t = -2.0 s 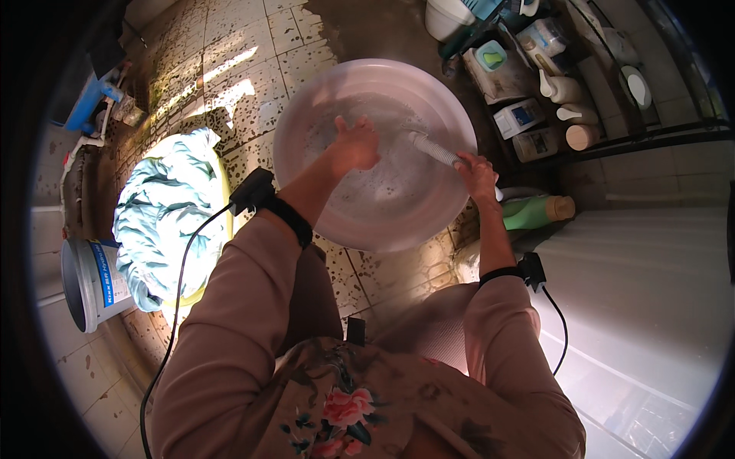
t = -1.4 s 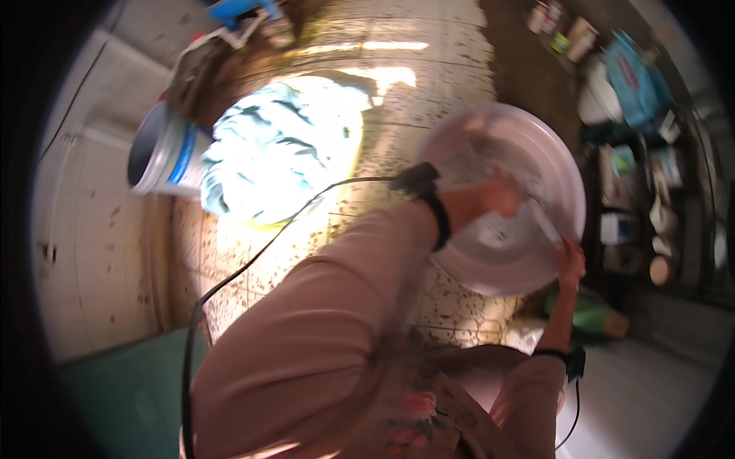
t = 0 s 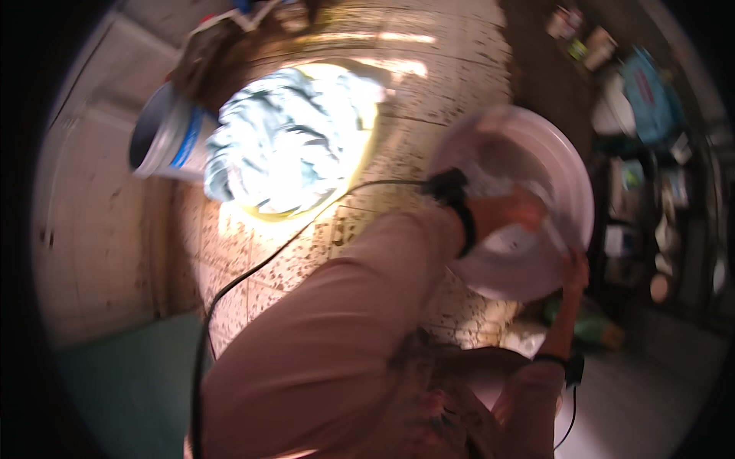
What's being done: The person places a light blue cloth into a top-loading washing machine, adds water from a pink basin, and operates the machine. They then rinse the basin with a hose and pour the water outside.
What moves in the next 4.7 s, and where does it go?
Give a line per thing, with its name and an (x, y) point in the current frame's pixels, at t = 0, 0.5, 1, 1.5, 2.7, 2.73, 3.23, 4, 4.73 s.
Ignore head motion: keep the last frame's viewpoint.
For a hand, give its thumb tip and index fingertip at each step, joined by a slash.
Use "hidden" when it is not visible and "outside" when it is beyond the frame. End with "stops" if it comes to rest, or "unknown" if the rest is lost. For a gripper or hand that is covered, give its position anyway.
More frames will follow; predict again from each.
white corrugated drain hose: (557, 239) (556, 234) (574, 225) (577, 219) (562, 232) stops
left hand: (525, 225)/(526, 219) (512, 217)/(513, 208) (515, 219)/(513, 208) (513, 214)/(510, 204) (513, 221)/(512, 209) (513, 220)/(511, 209) (517, 224)/(514, 213) stops
right hand: (565, 254)/(571, 245) (561, 253)/(570, 246) (573, 246)/(583, 241) (573, 242)/(584, 238) (565, 251)/(573, 245) stops

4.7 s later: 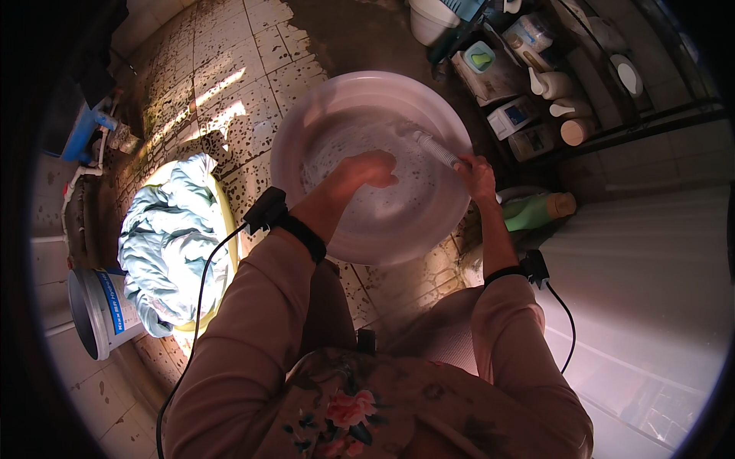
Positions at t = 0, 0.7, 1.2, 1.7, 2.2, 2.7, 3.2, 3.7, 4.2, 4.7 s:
white corrugated drain hose: (443, 154) (443, 155) (442, 155) (442, 155) (438, 158) (439, 161) (440, 164) (455, 171) (595, 145) (696, 187)
left hand: (393, 181)/(388, 170) (393, 181)/(386, 172) (390, 179)/(386, 168) (391, 180)/(386, 169) (391, 182)/(386, 172) (394, 180)/(383, 176) (400, 182)/(392, 174) (466, 178)/(448, 152) (623, 154)/(612, 137) (704, 195)/(705, 178)
right hand: (456, 167)/(461, 156) (455, 167)/(461, 157) (456, 167)/(461, 157) (455, 167)/(459, 157) (452, 171)/(455, 158) (451, 175)/(454, 160) (452, 182)/(457, 163) (457, 193)/(467, 177) (720, 246)/(729, 206) unknown

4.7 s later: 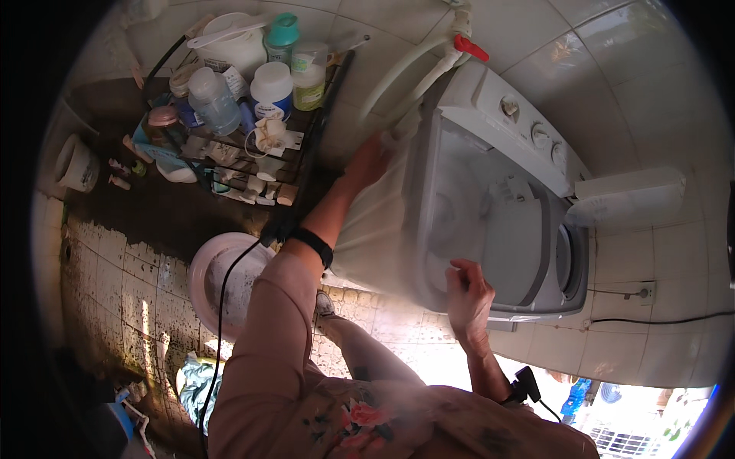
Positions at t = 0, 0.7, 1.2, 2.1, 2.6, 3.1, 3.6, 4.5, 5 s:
pale pink plastic basin: (233, 286) (233, 286) (233, 286) (240, 285) (235, 330) (299, 400) (447, 418) (545, 427) (553, 434)
white corrugated drain hose: (388, 140) (390, 124) (359, 153) (359, 153) (359, 153) hidden hidden hidden hidden
left hand: (389, 151)/(387, 133) (389, 137)/(385, 117) (281, 308)/(278, 309) (196, 314)/(203, 315) (193, 380)/(196, 378) (179, 412)/(182, 395) (408, 391)/(400, 378) (563, 378)/(558, 381) (575, 400)/(569, 401)
right hand: (456, 274)/(457, 268) (449, 275)/(449, 272) (454, 259)/(454, 250) (287, 250)/(294, 251) (297, 278)/(302, 286) (389, 368)/(382, 365) (472, 417)/(457, 415) outside/(520, 458) outside/(524, 458)

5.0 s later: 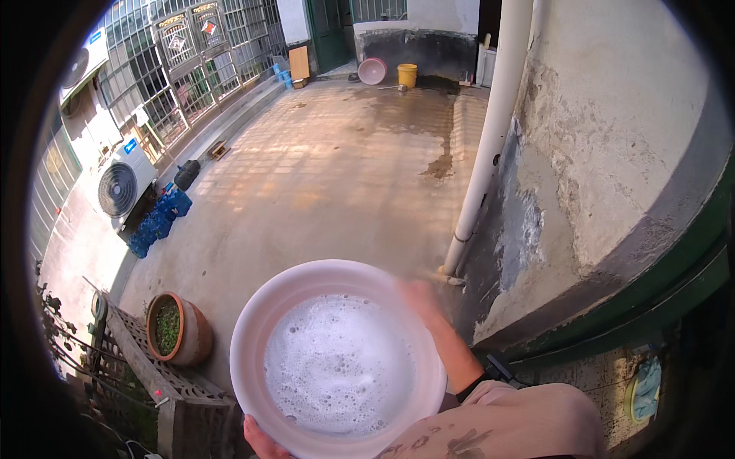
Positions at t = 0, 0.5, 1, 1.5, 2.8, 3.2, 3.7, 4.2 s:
pale pink plastic basin: (338, 361) (310, 237) (358, 149) (421, 109) (508, 77) (516, 73) (521, 66) (517, 57)
left hand: (249, 414)/(258, 405) (226, 253)/(234, 257) (301, 140)/(304, 146) (381, 97)/(383, 101) (485, 64)/(486, 68) (494, 63)/(495, 65) (501, 57)/(502, 59) (499, 52)/(500, 54)
right hand: (400, 281)/(402, 295) (373, 198)/(376, 212) (417, 142)/(414, 153) (469, 111)/(465, 120) (539, 77)/(537, 81) (541, 72)/(541, 77) (541, 63)/(541, 66) (533, 51)/(533, 54)

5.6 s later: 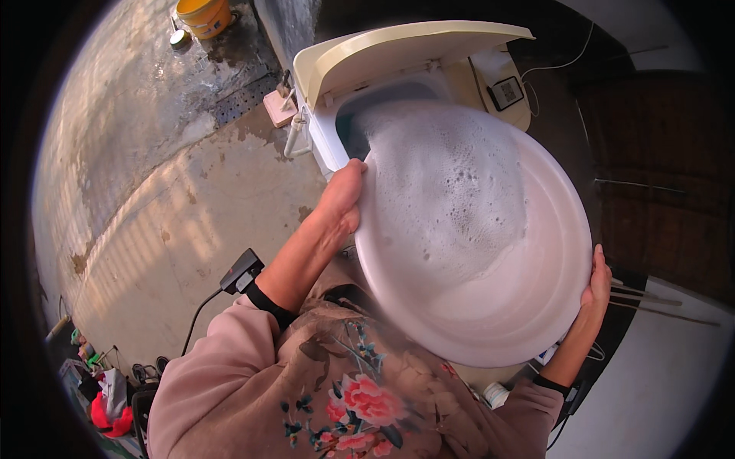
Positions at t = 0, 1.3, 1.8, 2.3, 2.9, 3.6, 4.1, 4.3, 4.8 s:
pale pink plastic basin: (471, 235) (478, 231) (479, 235) (494, 227) (504, 192) (484, 242) (368, 279) (250, 266) (93, 280)
left hand: (367, 161)/(377, 171) (366, 162)/(380, 170) (363, 166)/(375, 172) (373, 172)/(389, 175) (382, 190)/(400, 200) (382, 187)/(389, 173) (247, 264)/(243, 230) (163, 275)/(160, 255) (127, 314)/(131, 300)
right hand: (598, 245)/(583, 246) (603, 224)/(592, 228) (607, 228)/(599, 223) (631, 190)/(624, 176) (643, 62)/(618, 56) (592, 274)/(587, 265) (517, 283)/(509, 265) (401, 237)/(391, 220) (68, 261)/(69, 244)

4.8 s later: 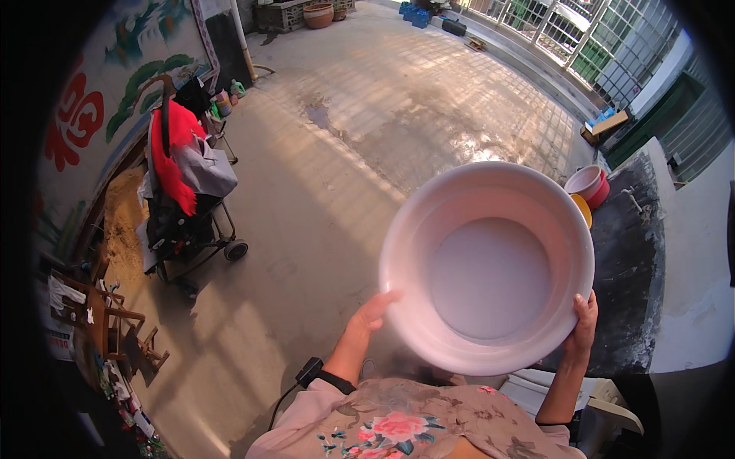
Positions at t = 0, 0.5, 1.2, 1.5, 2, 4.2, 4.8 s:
pale pink plastic basin: (487, 269) (366, 135) (312, 68) (311, 56) (301, 38) (177, 64) (146, 86)
left hand: (402, 291)/(409, 288) (322, 165)/(320, 169) (310, 84)/(306, 92) (312, 67)/(309, 73) (304, 44)/(302, 49) (188, 59)/(187, 61) (155, 78)/(155, 80)
right hand: (579, 293)/(577, 284) (487, 138)/(483, 143) (471, 167)/(467, 170) (433, 84)/(429, 85) (385, 34)/(381, 36) (181, 43)/(182, 45) (149, 62)/(150, 63)

